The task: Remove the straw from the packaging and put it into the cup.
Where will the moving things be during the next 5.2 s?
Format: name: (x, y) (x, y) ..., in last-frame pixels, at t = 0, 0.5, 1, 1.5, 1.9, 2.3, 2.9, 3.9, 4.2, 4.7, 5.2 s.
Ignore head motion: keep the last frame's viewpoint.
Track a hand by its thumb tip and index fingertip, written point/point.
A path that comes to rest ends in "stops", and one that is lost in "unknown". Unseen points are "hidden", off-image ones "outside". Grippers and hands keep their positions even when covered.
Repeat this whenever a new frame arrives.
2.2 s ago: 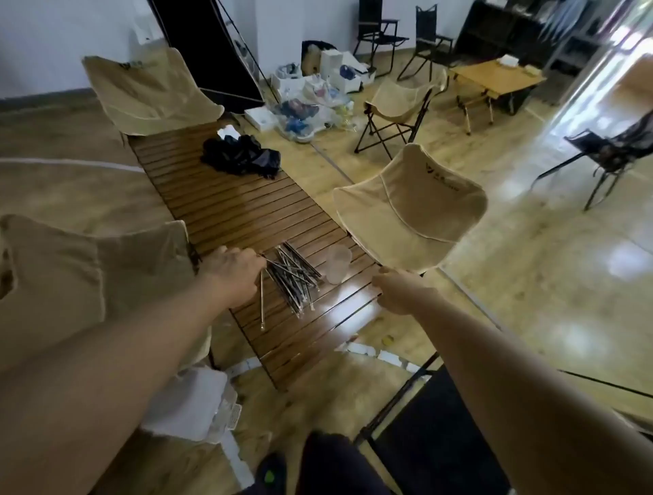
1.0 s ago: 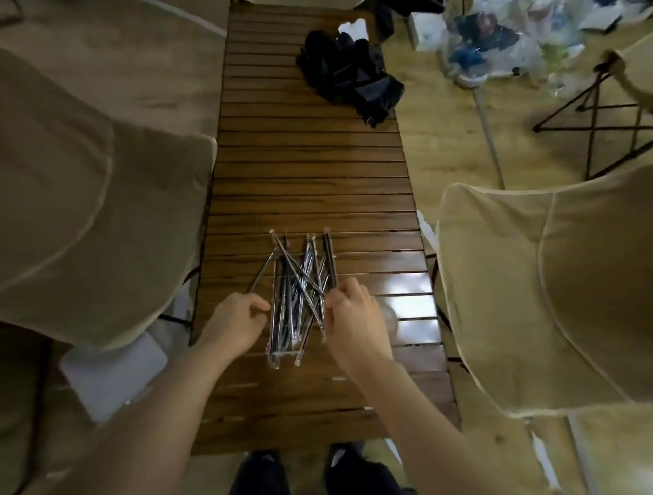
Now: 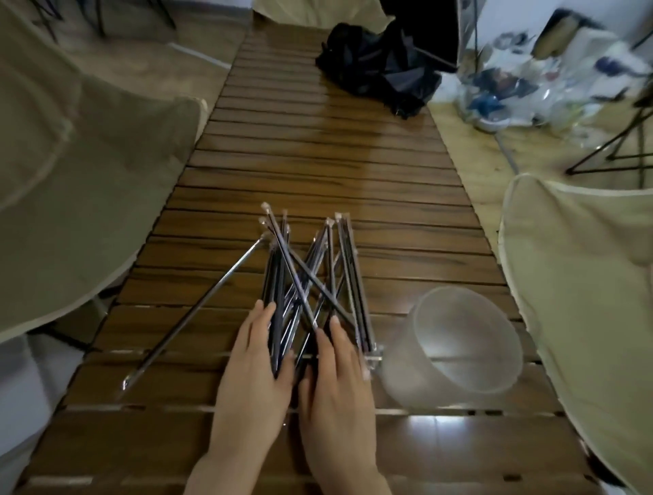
black drinking straw: hidden hidden hidden hidden hidden (332, 385) (333, 396) (225, 435) (236, 431) (220, 453) (217, 466)
clear plastic straw wrapper: hidden hidden hidden hidden hidden (332, 385) (333, 396) (225, 435) (236, 431) (220, 453) (209, 470)
left hand: (293, 348)/(269, 295) (294, 422)/(281, 378) (293, 429)/(292, 400) (276, 421)/(283, 392) (280, 447)/(281, 420) (268, 422)/(269, 395) (325, 488)/(320, 453) (164, 422)/(180, 404) (171, 420)/(188, 397) (107, 417)/(138, 399) (54, 460)/(92, 482)
right hand: (310, 373)/(320, 334) (344, 494)/(342, 446) (322, 440)/(329, 378) (316, 431)/(311, 399) (342, 458)/(330, 436) (336, 436)/(320, 401) (328, 434)/(305, 425) (334, 439)/(331, 456) (339, 440)/(340, 464) (339, 457)/(336, 470) (346, 441)/(339, 455)

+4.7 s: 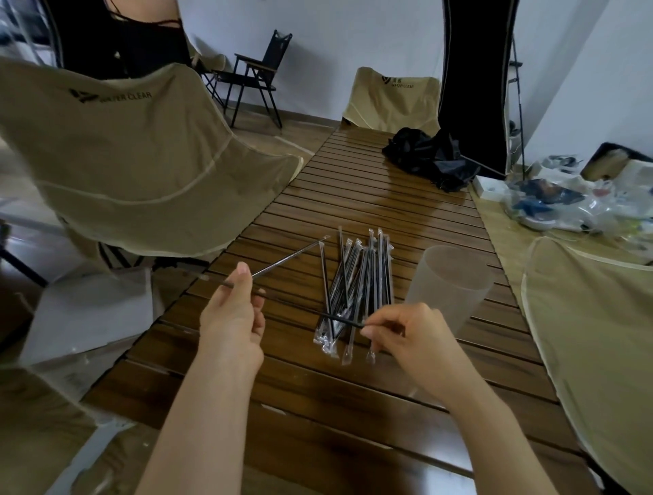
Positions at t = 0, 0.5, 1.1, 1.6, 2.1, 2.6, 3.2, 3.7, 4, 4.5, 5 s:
black drinking straw: (291, 304) (291, 304) (299, 294) (290, 299) (293, 302) (329, 293) (304, 322) (312, 314) (311, 311) (311, 310) (316, 310)
clear plastic straw wrapper: (291, 304) (286, 304) (294, 293) (290, 299) (293, 302) (329, 293) (299, 322) (307, 314) (306, 311) stops
left hand: (241, 262)/(250, 270) (210, 276)/(231, 283) (240, 264)/(263, 266) (185, 256)/(204, 278) (182, 257)/(215, 291) (310, 283)/(278, 213) (348, 323)/(350, 322) (347, 310)/(351, 306) (347, 301)/(346, 301) (345, 299)/(344, 297) (326, 293)/(323, 298)
right hand: (363, 325)/(359, 333) (369, 315)/(363, 323) (371, 315)/(367, 325) (358, 322)/(367, 349) (358, 320)/(356, 337) (369, 314)/(358, 304) (353, 320)/(346, 318) (359, 317)/(352, 318) (361, 313)/(351, 313) (355, 321)/(349, 315) (371, 303)/(365, 305)

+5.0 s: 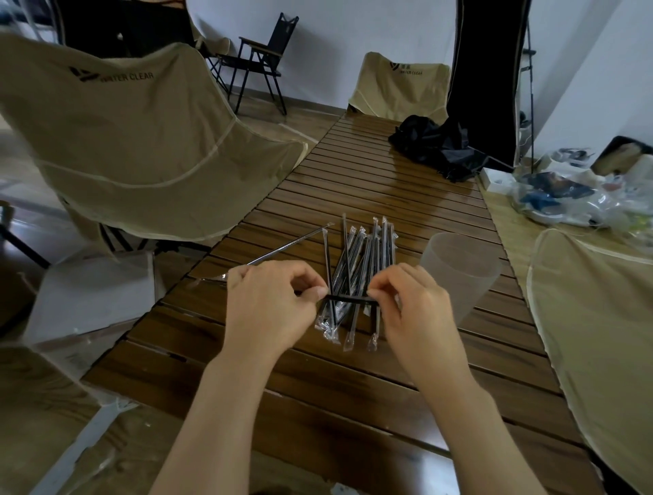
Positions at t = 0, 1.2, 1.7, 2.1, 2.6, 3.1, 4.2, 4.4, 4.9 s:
black drinking straw: (318, 295) (306, 314) (305, 312) (306, 316) (287, 315) (289, 319) (302, 313) stops
clear plastic straw wrapper: (311, 294) (301, 312) (299, 309) (301, 315) (287, 315) (289, 319) (296, 311) stops
left hand: (329, 279)/(326, 283) (338, 301)/(335, 305) (339, 298)/(337, 300) (333, 300)/(329, 308) (309, 299)/(305, 303) (310, 302)/(308, 307) (331, 299)/(327, 307) (332, 296)/(331, 300) (335, 300)/(338, 304)
right hand: (375, 289)/(368, 291) (354, 319)/(349, 325) (351, 327)/(344, 328) (347, 316)/(346, 320) (383, 330)/(383, 337) (384, 320)/(378, 321) (357, 317)/(354, 323) (359, 309)/(355, 314) (357, 310)/(355, 318)

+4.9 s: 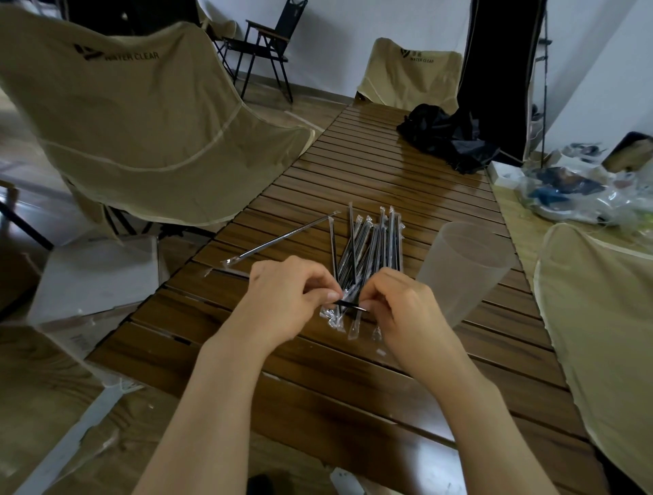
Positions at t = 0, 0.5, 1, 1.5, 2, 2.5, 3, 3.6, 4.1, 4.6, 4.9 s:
black drinking straw: (308, 296) (311, 294) (302, 295) (305, 294) (304, 295) (302, 301) (308, 277) (300, 301) (295, 300) (269, 298) (293, 303)
clear plastic straw wrapper: (303, 295) (305, 292) (297, 294) (300, 295) (298, 296) (302, 301) (308, 277) (294, 301) (284, 298) (231, 293) (249, 293)
left hand: (342, 288)/(345, 291) (343, 282)/(346, 286) (342, 287)/(347, 286) (345, 290)/(347, 281) (330, 291)/(335, 299) (323, 292)/(331, 306) (308, 274)/(317, 280) (297, 299)/(308, 290) (313, 294)/(319, 295) (284, 290)/(291, 288) (306, 298)/(317, 294)
right hand: (364, 298)/(362, 307) (370, 290)/(365, 296) (371, 290)/(367, 288) (361, 296)/(357, 298) (365, 286)/(373, 278) (383, 282)/(378, 286) (364, 303)/(360, 306) (364, 301)/(361, 281) (366, 308)/(360, 304) (375, 327)/(370, 293) (352, 316)/(347, 317)

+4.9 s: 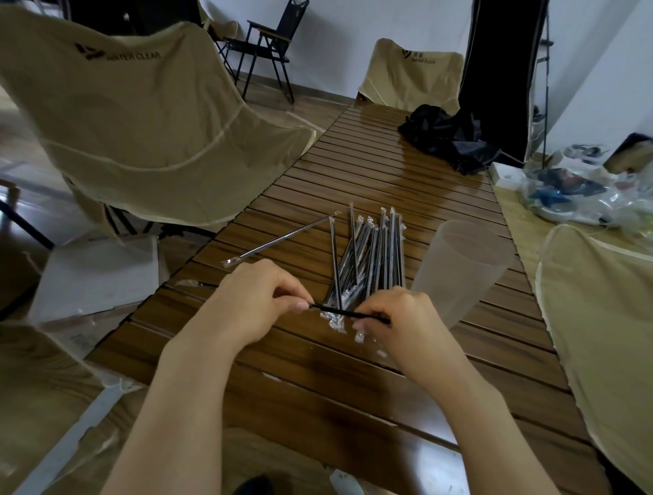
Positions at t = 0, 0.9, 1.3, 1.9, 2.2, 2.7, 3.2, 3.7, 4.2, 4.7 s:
black drinking straw: (294, 303) (311, 298) (323, 291) (394, 212) (524, 183) (479, 240) (506, 262) stops
black straw in clear wrapper: hidden hidden hidden hidden hidden hidden hidden hidden (379, 277) (373, 233)
frosted plastic cup: (461, 272) (461, 272) (461, 272) (461, 272) (461, 272) (461, 272) (464, 274) (470, 277) (472, 279) (480, 279)
clear plastic straw wrapper: (250, 293) (250, 287) (235, 269) (275, 229) (319, 305) (335, 324) (336, 327) hidden hidden hidden
left hand: (307, 298)/(318, 295) (308, 288)/(314, 286) (287, 271)/(289, 270) (274, 234)/(281, 228) (322, 296)/(333, 297) (344, 314)/(355, 305) (343, 311)/(354, 304) (366, 313)/(360, 311) (371, 310)/(362, 305) (321, 270)/(317, 268)
right hand: (353, 316)/(348, 317) (373, 309)/(375, 331) (382, 307)/(377, 323) (403, 284)/(398, 279) (452, 239)/(435, 236) (463, 243)/(457, 236) (434, 262)/(490, 235) (462, 283)/(477, 270) (455, 285)/(485, 259) (468, 280)/(490, 253)

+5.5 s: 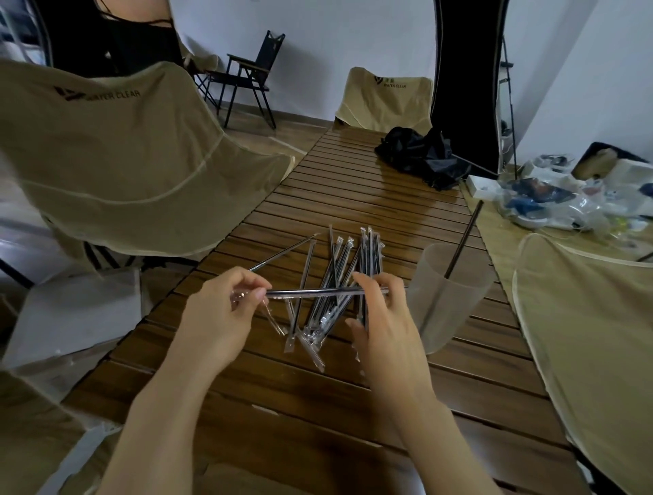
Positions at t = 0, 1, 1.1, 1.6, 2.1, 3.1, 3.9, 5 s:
black straw in clear wrapper: (321, 293) (327, 293) (334, 298) (321, 319) (321, 318) (321, 328) (281, 320) (314, 328)
left hand: (262, 286)/(270, 283) (291, 311)/(288, 287) (296, 304)/(294, 274) (337, 324)/(342, 317) (340, 307)/(343, 308) (327, 315)/(332, 320) (298, 300)/(299, 301) (326, 314)/(330, 315)
right hand: (351, 318)/(358, 275) (347, 309)/(346, 319) (349, 308)/(349, 326) (345, 322)/(342, 326) (350, 313)/(345, 317) (356, 313)/(340, 311) (364, 340)/(355, 343) (342, 321)/(340, 331)

